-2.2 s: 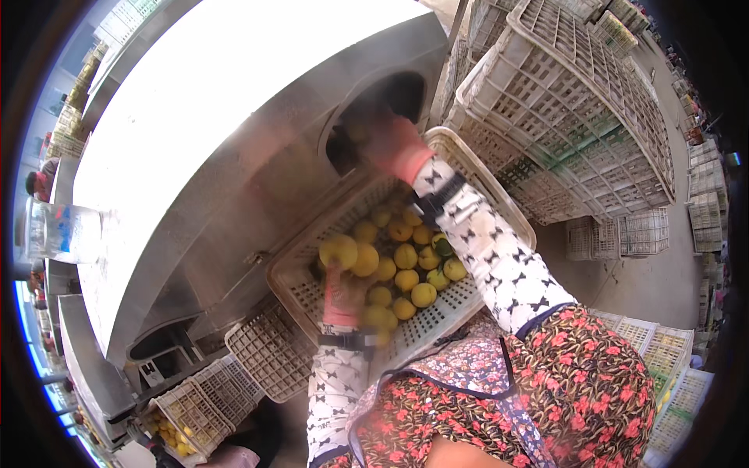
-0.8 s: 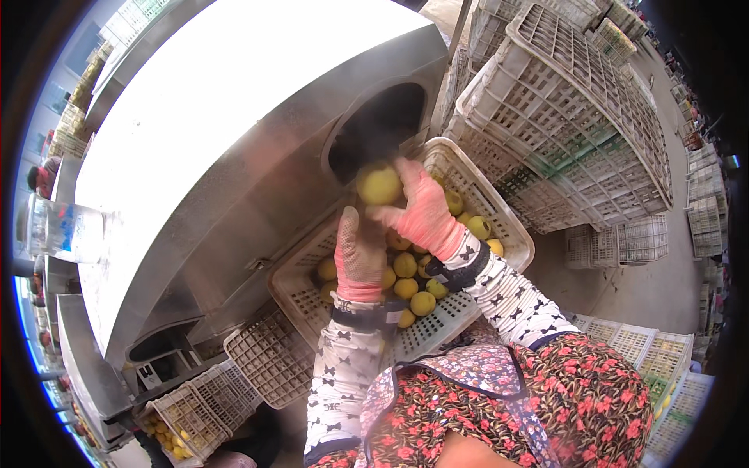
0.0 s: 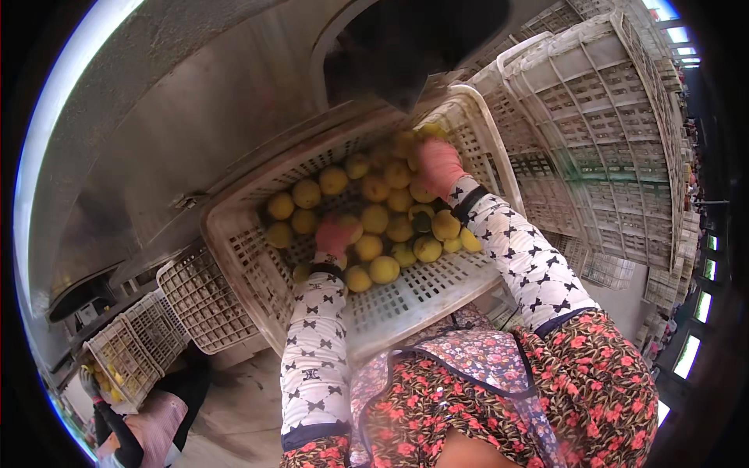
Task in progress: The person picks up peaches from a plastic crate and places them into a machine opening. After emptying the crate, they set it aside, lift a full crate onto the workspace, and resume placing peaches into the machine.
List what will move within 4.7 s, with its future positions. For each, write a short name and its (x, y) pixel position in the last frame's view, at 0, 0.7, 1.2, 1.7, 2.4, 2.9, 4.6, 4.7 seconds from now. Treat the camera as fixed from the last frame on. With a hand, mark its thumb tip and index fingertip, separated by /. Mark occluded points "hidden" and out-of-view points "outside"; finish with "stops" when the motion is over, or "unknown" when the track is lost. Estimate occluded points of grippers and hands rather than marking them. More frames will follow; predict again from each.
yellow peach: (428, 139) (449, 188) hidden hidden hidden hidden hidden hidden
blemished yellow peach: (423, 190) (423, 190) (423, 190) (431, 195) (549, 247) (448, 76) hidden hidden
scarred yellow peach: hidden hidden hidden (391, 222) (353, 266) (316, 260) (446, 74) (439, 77)
yellow peach: (374, 219) (388, 214) (398, 211) (411, 230) (407, 248) (393, 229) hidden hidden
left hand: (354, 221)/(339, 212) (394, 204)/(402, 183) (399, 211)/(379, 202) (414, 232)/(409, 215) (302, 294)/(382, 223) (252, 299)/(349, 191) (337, 211)/(359, 199) (332, 226)/(352, 216)
right hand: (427, 178)/(424, 143) (428, 219)/(471, 135) (438, 165)/(445, 134) (439, 212)/(437, 178) (520, 285)/(578, 172) (431, 78)/(487, 35) (422, 108)/(475, 43) (418, 106)/(471, 42)

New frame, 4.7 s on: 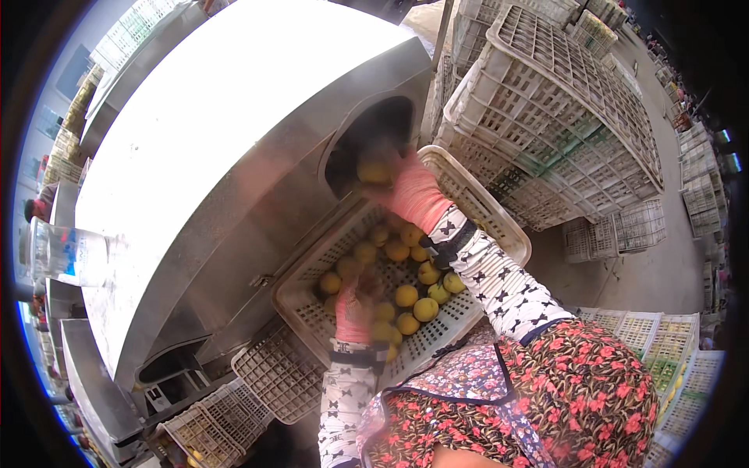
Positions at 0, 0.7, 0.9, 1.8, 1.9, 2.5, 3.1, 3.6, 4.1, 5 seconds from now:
yellow peach: hidden (449, 248) (444, 247) (354, 149) hidden hidden hidden hidden hidden hidden
orange-yellow peach: (406, 295) (409, 283) (407, 278) (362, 270) (361, 264) (372, 156) hidden hidden hidden hidden
yellow peach: (425, 309) (428, 300) (424, 298) (336, 282) (331, 278) (350, 232) (354, 149) hidden hidden hidden
yellow peach: hidden hidden hidden hidden hidden hidden hidden (406, 235) (400, 193) hidden
yellow-green peach: hidden hidden hidden (389, 304) (389, 304) (389, 304) (389, 304) hidden hidden (373, 247)
orange-yellow peach: (407, 323) (407, 323) (407, 323) (407, 323) (407, 323) (407, 323) (407, 323) (401, 299) (396, 282) (354, 285)
left hand: (350, 272)/(362, 263) (427, 307)/(417, 283) (423, 308)/(415, 284) (317, 297)/(340, 259) (309, 289)/(335, 251) (333, 243)/(344, 217) (369, 247)/(374, 244) (411, 309)/(396, 291) (403, 295)/(385, 282) (305, 287)/(342, 243)
right hand: (369, 189)/(384, 137) (461, 261)/(448, 246) (456, 264)/(444, 248) (367, 177)/(370, 137) (350, 168)/(359, 134) (361, 170)/(372, 124) (349, 164)/(374, 121) (407, 242)/(407, 227) (406, 208)/(395, 170) (373, 271)/(374, 213)

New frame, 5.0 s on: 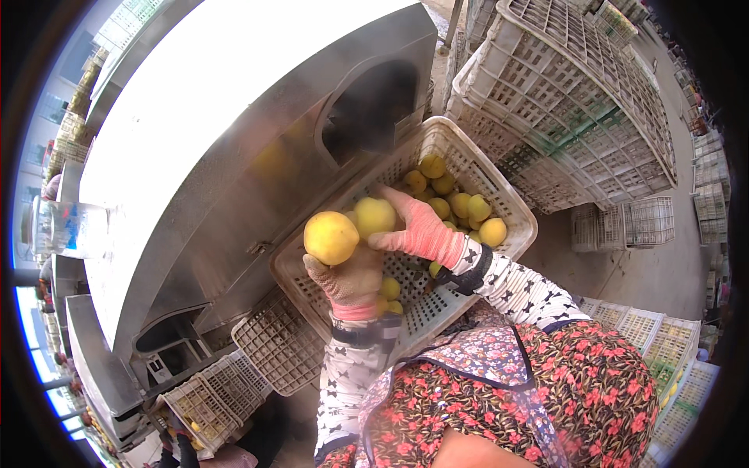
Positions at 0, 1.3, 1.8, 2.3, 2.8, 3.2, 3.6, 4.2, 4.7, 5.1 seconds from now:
orange-yellow peach: (399, 219) (399, 219) (392, 218) (387, 229) (381, 139) hidden hidden hidden hidden hidden
yellow-green peach: (389, 288) (389, 288) (390, 273) (352, 239) (353, 230) (374, 182) (370, 121) hidden hidden hidden
yellow-green peach: hidden hidden hidden hidden hidden hidden hidden (425, 197) (410, 221) (410, 211)
yellow peach: hidden hidden hidden hidden (401, 273) (401, 273) (401, 273) (399, 267) (394, 258) (390, 261)
left hand: (299, 255)/(341, 211) (383, 268)/(369, 264) (400, 282)/(382, 270) (332, 250)/(363, 226) (332, 231)/(349, 214) (339, 184)/(365, 170) (354, 183)/(376, 194) (408, 267)/(397, 260) (385, 220)/(405, 219) (382, 211)/(401, 208)
right hand: (371, 241)/(375, 182) (335, 122)/(350, 101) (396, 229)/(390, 215) (401, 237)/(386, 199) (376, 151)/(384, 103) (376, 222)/(361, 160) (370, 140)/(387, 108) (428, 217)/(425, 200) (418, 242)/(399, 184) (408, 236)/(404, 167)

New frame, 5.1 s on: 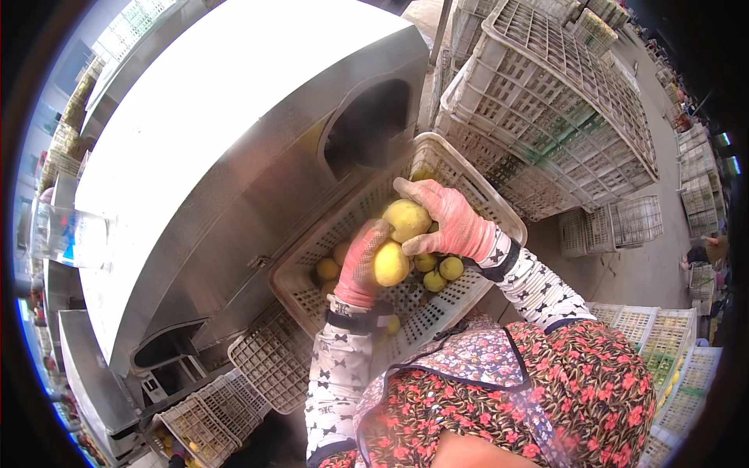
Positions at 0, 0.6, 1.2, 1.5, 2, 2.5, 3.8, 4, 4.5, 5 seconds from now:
yellow peach: (390, 264) (365, 212) (382, 146) hidden hidden hidden hidden hidden hidden hidden
left hand: (379, 220)/(397, 218) (332, 204)/(351, 196) (373, 228)/(368, 222) (351, 324)/(327, 318) (382, 336)/(368, 326) (380, 348)/(365, 338) outside/(415, 467) outside outside outside
right hand: (404, 243)/(399, 179) (345, 142)/(354, 130) (364, 166)/(380, 135) (335, 187)/(332, 156) (404, 310)/(399, 294) (408, 298)/(394, 290) (417, 423)/(380, 396) (447, 323)/(430, 309) (468, 314)/(455, 306) (475, 336)/(460, 330)

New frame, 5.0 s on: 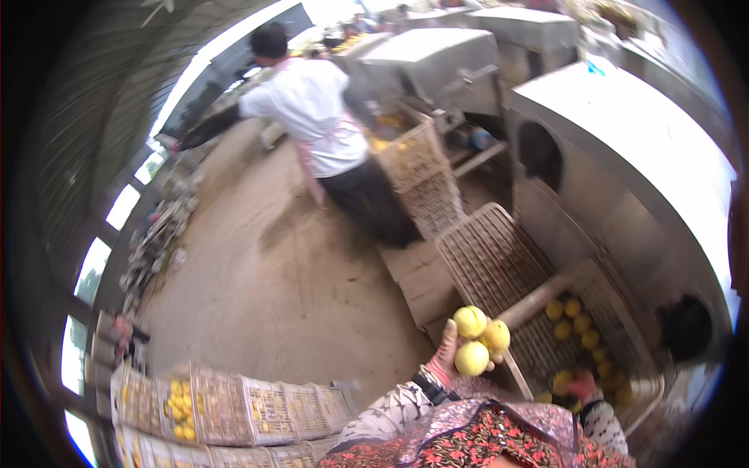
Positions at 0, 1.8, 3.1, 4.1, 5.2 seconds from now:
yellow peach: (494, 336) (594, 236) (620, 274) (659, 286) hidden
yellow peach: (469, 322) (586, 219) (609, 255) (652, 261) (665, 271)
pale yellow peach: (472, 358) (574, 244) (603, 283) (641, 282) (652, 288)
yellow peach with leaf: hidden (593, 334) (637, 283) hidden hidden
left hand: (446, 311)/(491, 316) (576, 201)/(596, 232) (602, 239)/(615, 264) (650, 240)/(655, 271) (665, 264)/(664, 282)
right hand: (562, 380)/(562, 370) (578, 340)/(590, 330) (638, 289)/(644, 270) (664, 287)/(665, 286) (677, 272)/(690, 281)

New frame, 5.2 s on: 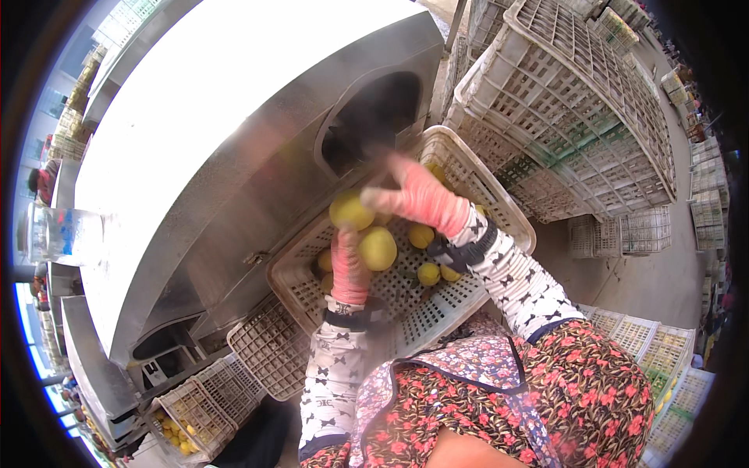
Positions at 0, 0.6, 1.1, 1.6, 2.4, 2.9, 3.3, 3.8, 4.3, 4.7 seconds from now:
pale yellow peach: (377, 248) (365, 225) (380, 205) hidden hidden hidden hidden hidden hidden hidden
yellow peach: hidden hidden hidden (358, 225) (370, 231) (392, 155) hidden hidden hidden hidden
orange-yellow peach: hidden hidden hidden (349, 243) (352, 243) (379, 258) (382, 223) (381, 147) hidden hidden
yellow peach: hidden hidden hidden (332, 256) (337, 257) (344, 258) (338, 229) (347, 245) (402, 199) (361, 130)
yellow peach: hidden hidden hidden hidden hidden hidden hidden hidden (379, 239) (364, 218)
left hand: (340, 220)/(365, 202) (334, 209)/(354, 195) (340, 191)/(376, 186) (335, 253)/(323, 259) (364, 241)/(337, 239) (323, 264)/(354, 239) (310, 246)/(351, 206) (316, 241)/(344, 220) (381, 217)/(376, 191) (331, 211)/(350, 196)
right hand: (359, 192)/(375, 134) (362, 152)/(375, 122) (379, 228)/(380, 171) (387, 192)/(384, 166) (380, 234)/(365, 215) (388, 174)/(399, 124) (386, 246)/(382, 180) (378, 168)/(385, 120) (399, 231)/(400, 160) (357, 149)/(373, 109)

